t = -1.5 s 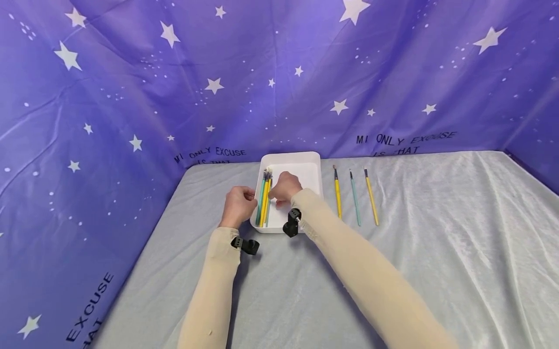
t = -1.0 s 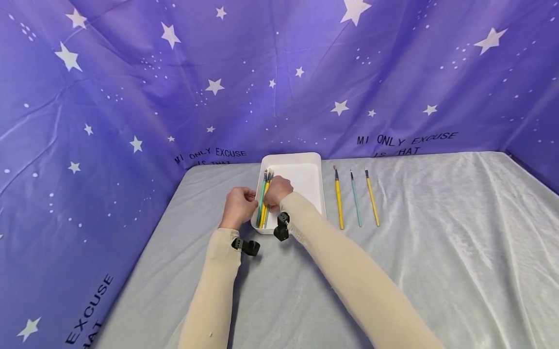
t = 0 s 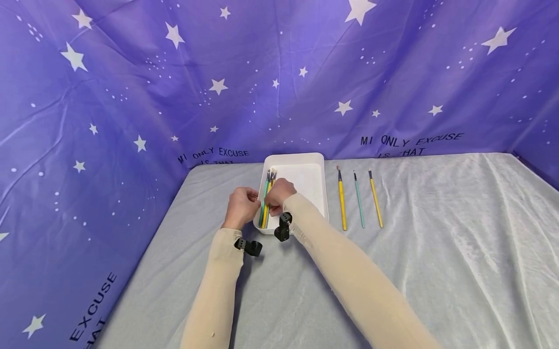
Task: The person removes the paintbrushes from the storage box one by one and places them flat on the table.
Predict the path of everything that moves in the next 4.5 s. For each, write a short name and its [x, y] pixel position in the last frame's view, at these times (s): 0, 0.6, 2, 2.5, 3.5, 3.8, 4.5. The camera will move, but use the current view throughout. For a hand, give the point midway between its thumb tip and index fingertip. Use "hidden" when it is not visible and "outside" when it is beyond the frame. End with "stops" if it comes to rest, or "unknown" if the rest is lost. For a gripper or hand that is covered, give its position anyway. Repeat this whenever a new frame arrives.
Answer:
thin teal paintbrush: [269, 204] [273, 201] [293, 196] [297, 197] [320, 192] [329, 199] [341, 189]
right hand: [274, 203] [276, 198] [296, 194] [300, 195] [323, 189] [331, 186] [345, 183]

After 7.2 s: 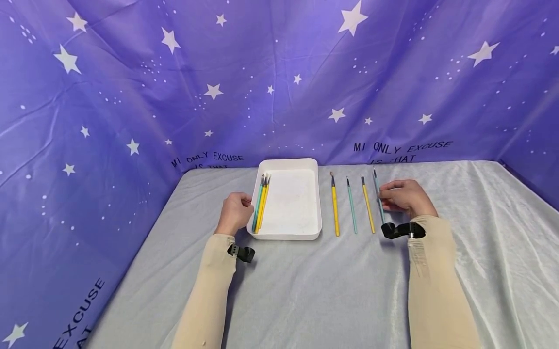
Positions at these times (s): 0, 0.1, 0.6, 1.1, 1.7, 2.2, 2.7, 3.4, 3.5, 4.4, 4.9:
right hand: [384, 194] [384, 195] [387, 199] [387, 199] [368, 182] [346, 176] [322, 176] [288, 186] [283, 188] [270, 202] [265, 202]

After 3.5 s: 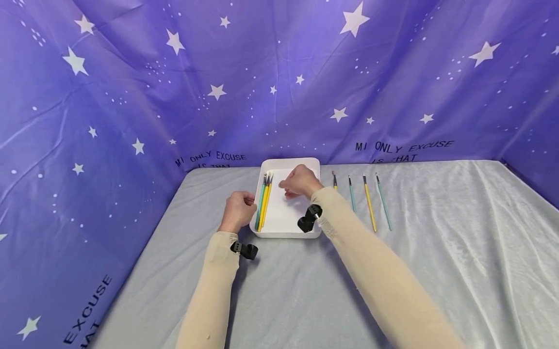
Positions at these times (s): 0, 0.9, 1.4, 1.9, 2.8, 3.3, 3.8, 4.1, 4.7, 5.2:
thick yellow paintbrush: [266, 201] [266, 201] [263, 201] [265, 201] [274, 198] [285, 197] [296, 196] [302, 195] [313, 195] [320, 194]
right hand: [286, 187] [273, 200] [268, 201] [270, 200] [276, 198] [287, 196] [299, 194] [304, 193] [315, 192] [323, 191]

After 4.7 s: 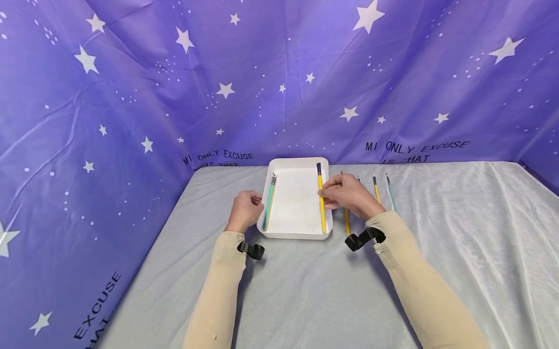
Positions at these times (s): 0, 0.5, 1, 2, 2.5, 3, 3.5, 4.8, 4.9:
thick yellow paintbrush: [321, 196] [330, 194] [340, 192] [357, 192] [368, 191] [380, 193] [392, 191] [411, 198] [411, 199]
right hand: [324, 193] [332, 192] [342, 189] [359, 189] [371, 188] [381, 186] [395, 186] [414, 195] [414, 196]

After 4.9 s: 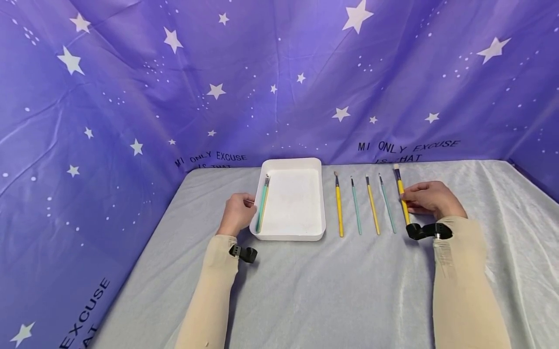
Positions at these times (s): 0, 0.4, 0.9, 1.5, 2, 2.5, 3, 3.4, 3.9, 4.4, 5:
right hand: [406, 196] [406, 198] [406, 192] [375, 178] [340, 179] [312, 186] [292, 192] [278, 196] [270, 200] [268, 202] [267, 206]

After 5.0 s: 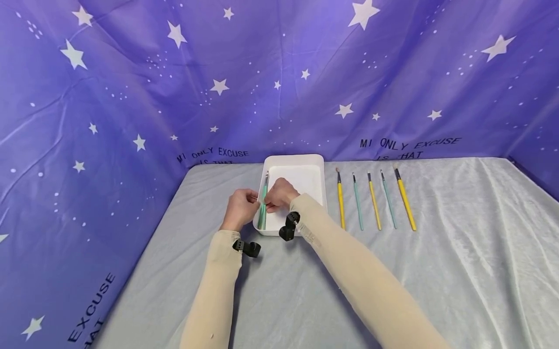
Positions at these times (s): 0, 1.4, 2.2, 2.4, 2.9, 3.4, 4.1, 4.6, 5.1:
teal pointed paintbrush: [266, 200] [286, 197] [302, 196] [307, 195] [322, 195] [334, 195] [346, 196] [358, 193] [367, 194]
right hand: [269, 203] [288, 194] [304, 188] [309, 188] [325, 187] [337, 187] [350, 187] [360, 186] [371, 185]

